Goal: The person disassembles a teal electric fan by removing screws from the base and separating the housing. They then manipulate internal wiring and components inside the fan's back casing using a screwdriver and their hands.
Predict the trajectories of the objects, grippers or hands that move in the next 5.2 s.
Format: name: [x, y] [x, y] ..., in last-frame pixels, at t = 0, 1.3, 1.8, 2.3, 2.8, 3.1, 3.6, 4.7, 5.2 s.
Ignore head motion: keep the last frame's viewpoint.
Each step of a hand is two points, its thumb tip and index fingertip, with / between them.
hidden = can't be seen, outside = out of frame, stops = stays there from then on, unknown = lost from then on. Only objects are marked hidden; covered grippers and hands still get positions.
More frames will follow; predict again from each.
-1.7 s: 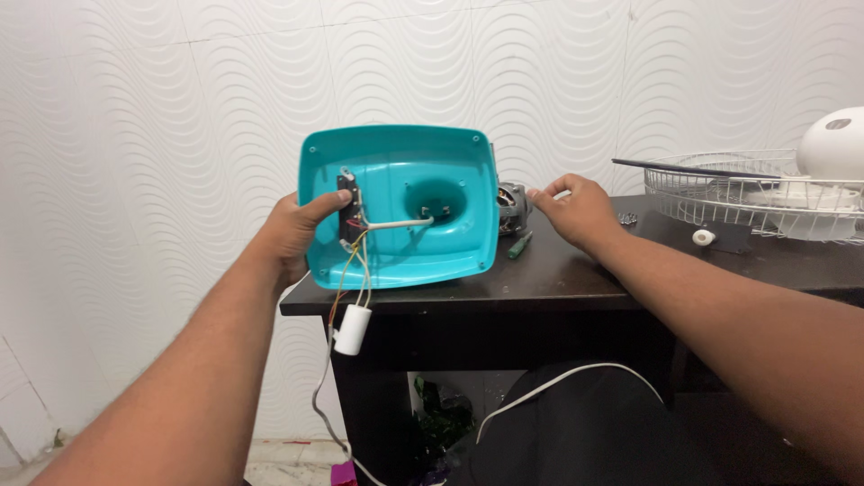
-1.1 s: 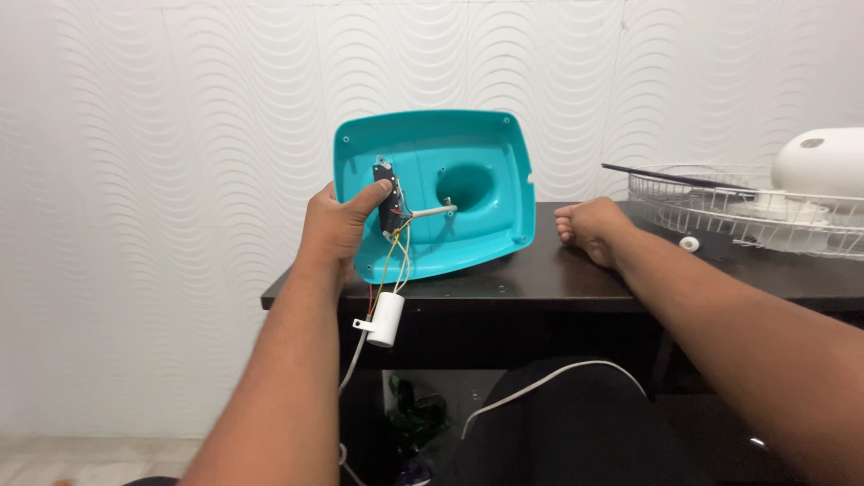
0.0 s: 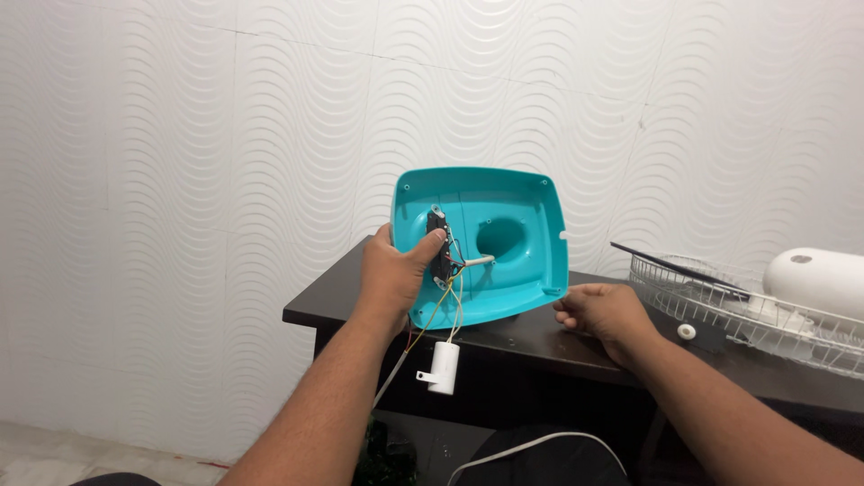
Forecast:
right hand: [563, 300]/[557, 303] [450, 215]/[453, 216] [446, 218]/[458, 218] [446, 211]/[454, 208] [446, 218]/[456, 218] [447, 213]/[453, 211] [445, 212]/[452, 212] [439, 208]/[456, 213] [451, 214]/[454, 213]

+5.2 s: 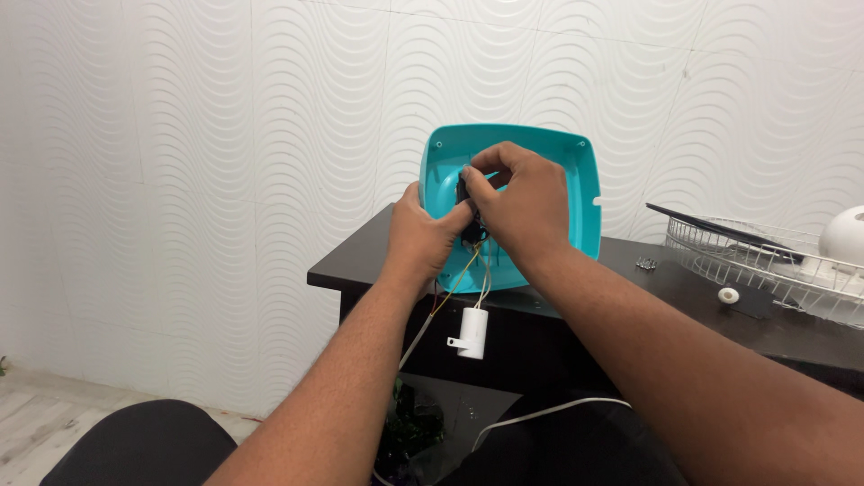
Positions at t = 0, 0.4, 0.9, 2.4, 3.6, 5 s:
green screwdriver: hidden hidden hidden hidden [626, 185] [516, 144]
right hand: [471, 174]/[475, 173] [473, 168]/[476, 168] [472, 164]/[483, 177] [483, 156]/[495, 170] [615, 177]/[619, 186] [506, 136]/[520, 163]

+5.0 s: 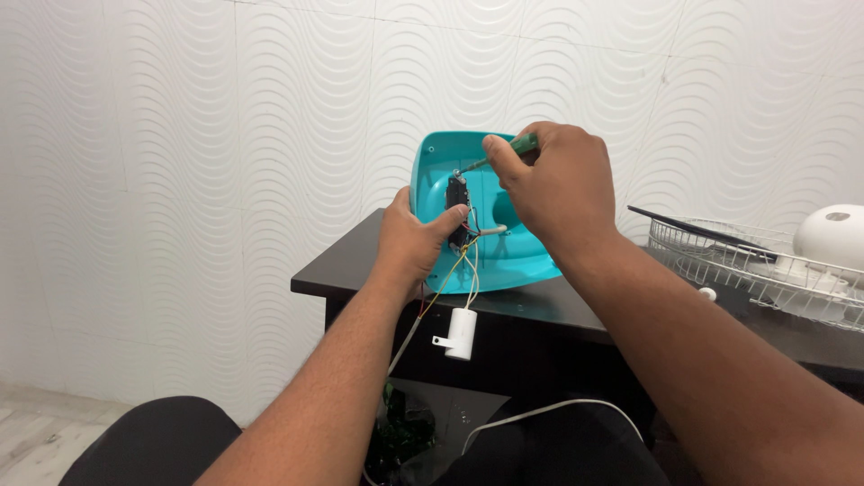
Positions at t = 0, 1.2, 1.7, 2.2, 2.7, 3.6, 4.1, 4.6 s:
teal fan base with wiring: [489, 212] [491, 214] [492, 213] [493, 214] [495, 215] [502, 213] [503, 216] [509, 216]
green screwdriver: [502, 153] [501, 162] [495, 161] [495, 160] [498, 159] [500, 159] [518, 191] [520, 173]
small metal screw: [456, 174] [456, 175] [457, 176] [456, 175] [463, 176] [470, 176] [482, 176] [481, 176]
left hand: [466, 211]/[442, 200] [464, 213]/[441, 201] [465, 214]/[439, 203] [467, 213]/[439, 200] [470, 214]/[439, 203] [476, 214]/[443, 201] [487, 218]/[448, 202] [489, 216]/[451, 203]
right hand: [493, 144]/[507, 170] [497, 155]/[507, 160] [503, 152]/[513, 166] [496, 143]/[519, 161] [496, 146]/[517, 164] [491, 155]/[509, 160] [523, 187]/[532, 190] [523, 165]/[526, 177]

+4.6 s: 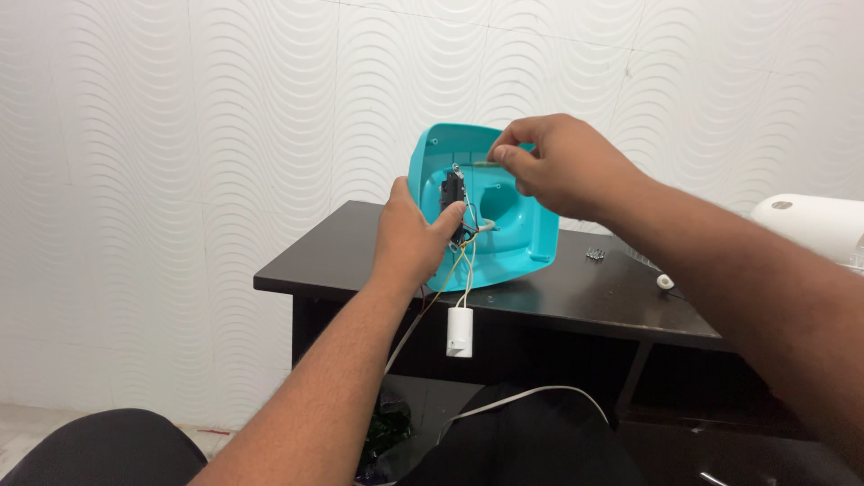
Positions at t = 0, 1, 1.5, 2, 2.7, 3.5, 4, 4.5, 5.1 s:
teal fan base with wiring: [483, 207] [484, 206] [486, 214] [481, 210] [482, 203] [468, 198] stops
green screwdriver: [494, 163] [494, 164] [497, 172] [494, 171] [587, 198] [542, 250] [553, 268] stops
small metal screw: [455, 166] [460, 165] [467, 172] [459, 169] [450, 164] [431, 159] [418, 156] [422, 158] [426, 157]
left hand: [463, 207]/[425, 194] [466, 208]/[425, 193] [468, 214]/[432, 194] [462, 213]/[428, 192] [457, 209]/[425, 193] [441, 203]/[416, 193] [418, 199]/[405, 208] [414, 216]/[391, 207] [411, 216]/[401, 210]
right hand: [497, 155]/[500, 167] [504, 161]/[499, 174] [501, 170]/[498, 177] [494, 179]/[492, 173] [580, 198]/[576, 191] [538, 260]/[540, 254] [580, 249]/[589, 253] [563, 256]/[576, 261] [599, 262]/[612, 259]

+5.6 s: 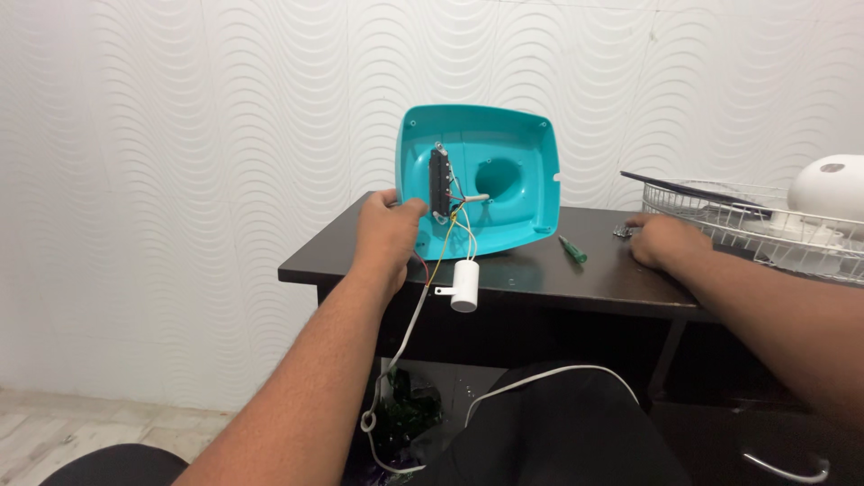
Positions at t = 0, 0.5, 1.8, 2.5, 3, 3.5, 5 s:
small metal screw: hidden hidden hidden hidden hidden [611, 238] [476, 201]
left hand: [422, 205]/[402, 195] [419, 206]/[396, 195] [417, 212]/[395, 201] [419, 209]/[395, 199] [415, 211]/[394, 198] [424, 224]/[407, 205] [432, 217]/[426, 205]
right hand: [641, 242]/[628, 223] [634, 241]/[621, 229] [632, 248]/[626, 235] [634, 245]/[622, 238] [623, 243]/[623, 242] [615, 243]/[623, 244] [480, 195]/[482, 204]

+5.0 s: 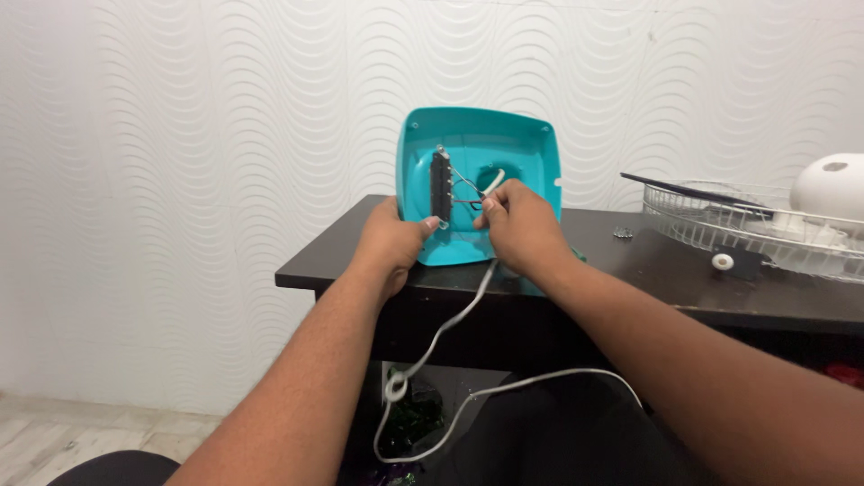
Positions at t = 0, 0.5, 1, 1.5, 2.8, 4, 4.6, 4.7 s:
small metal screw: [483, 203] [453, 231] stops
left hand: [438, 219]/[432, 206] [432, 214]/[430, 209] [438, 216]/[434, 211] [441, 220]/[437, 214] [440, 226]/[444, 219] stops
right hand: [487, 197]/[489, 206] [457, 226]/[457, 233] [464, 227]/[455, 224] [458, 228]/[459, 223] [452, 240]/[454, 236] stops

